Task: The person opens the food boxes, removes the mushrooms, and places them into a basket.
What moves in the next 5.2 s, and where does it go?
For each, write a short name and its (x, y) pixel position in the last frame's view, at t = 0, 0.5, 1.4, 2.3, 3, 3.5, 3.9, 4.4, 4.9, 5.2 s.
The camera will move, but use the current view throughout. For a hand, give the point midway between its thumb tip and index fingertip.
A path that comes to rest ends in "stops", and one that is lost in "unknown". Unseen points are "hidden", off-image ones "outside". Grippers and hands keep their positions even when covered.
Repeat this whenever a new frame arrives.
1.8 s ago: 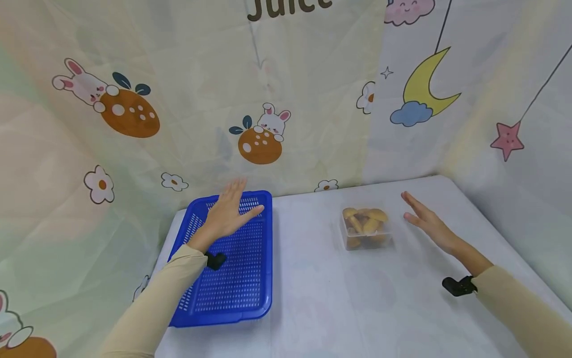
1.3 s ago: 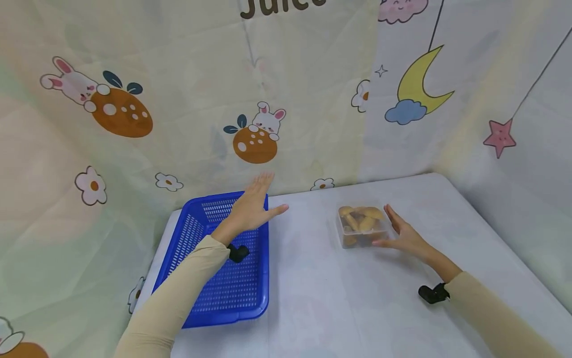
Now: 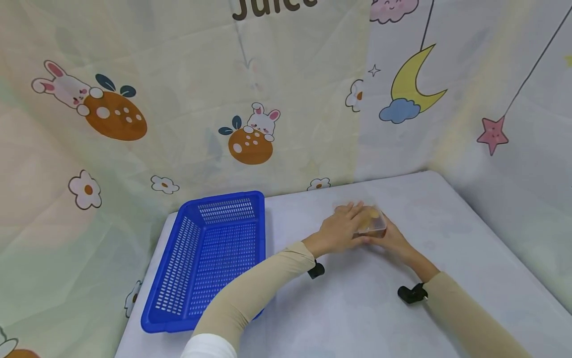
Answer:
clear plastic food box lid: (361, 218) (361, 218) (360, 217) (360, 217) (360, 216) (357, 210) (353, 197) (350, 187) (348, 187) (347, 192)
left hand: (373, 224) (372, 226) (375, 226) (375, 225) (375, 226) (371, 212) (360, 192) (335, 176) (332, 195) (333, 199)

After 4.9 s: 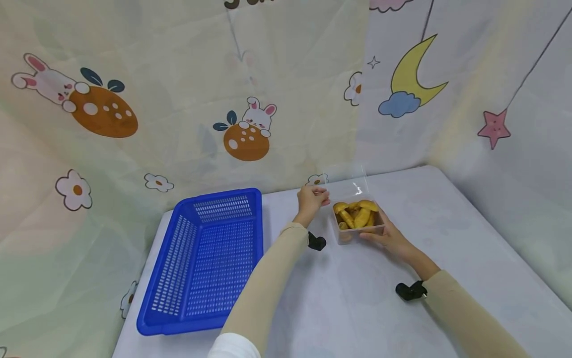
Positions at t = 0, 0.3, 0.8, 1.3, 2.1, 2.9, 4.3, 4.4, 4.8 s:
yellow mushroom: (364, 213) (364, 213) (364, 213) (364, 213) (366, 212) (367, 212) (296, 192) (287, 194) (258, 201)
left hand: (331, 192) (332, 196) (331, 195) (342, 184) (373, 207) (373, 207) (300, 185) (290, 186) (260, 192)

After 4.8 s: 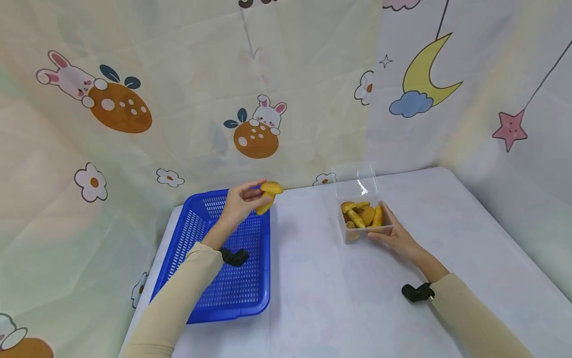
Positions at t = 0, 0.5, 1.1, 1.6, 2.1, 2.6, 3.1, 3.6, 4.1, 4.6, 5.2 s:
yellow mushroom: (267, 197) (247, 213) (245, 229) stops
left hand: (269, 190) (248, 206) (247, 223) (241, 221) (250, 193) (292, 185) (332, 195) (356, 207) (364, 218) stops

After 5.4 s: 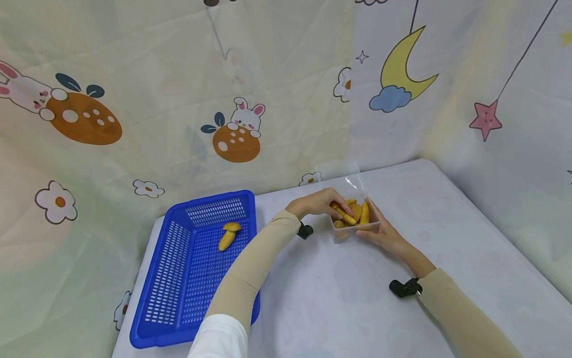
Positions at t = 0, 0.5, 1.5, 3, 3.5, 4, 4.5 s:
yellow mushroom: (342, 212) (343, 206) (278, 187) (208, 232) stops
left hand: (350, 218) (352, 208) (285, 179) (211, 226) (217, 202) (268, 183) (322, 186)

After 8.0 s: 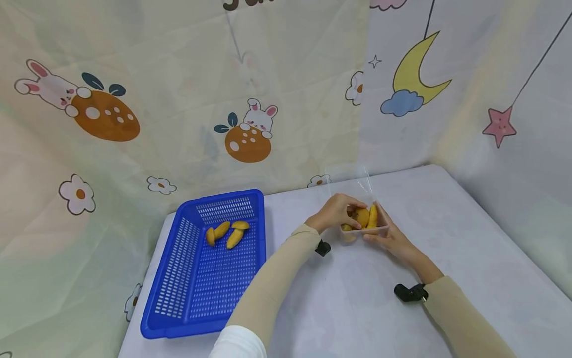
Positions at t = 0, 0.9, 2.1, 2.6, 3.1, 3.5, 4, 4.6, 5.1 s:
yellow mushroom: (362, 216) (360, 217) (360, 218) (359, 217) (359, 215) (359, 215) (359, 215) (355, 212) (353, 208)
left hand: (368, 218) (367, 220) (367, 218) (367, 216) (366, 213) (366, 212) (365, 213) (361, 207) (356, 202)

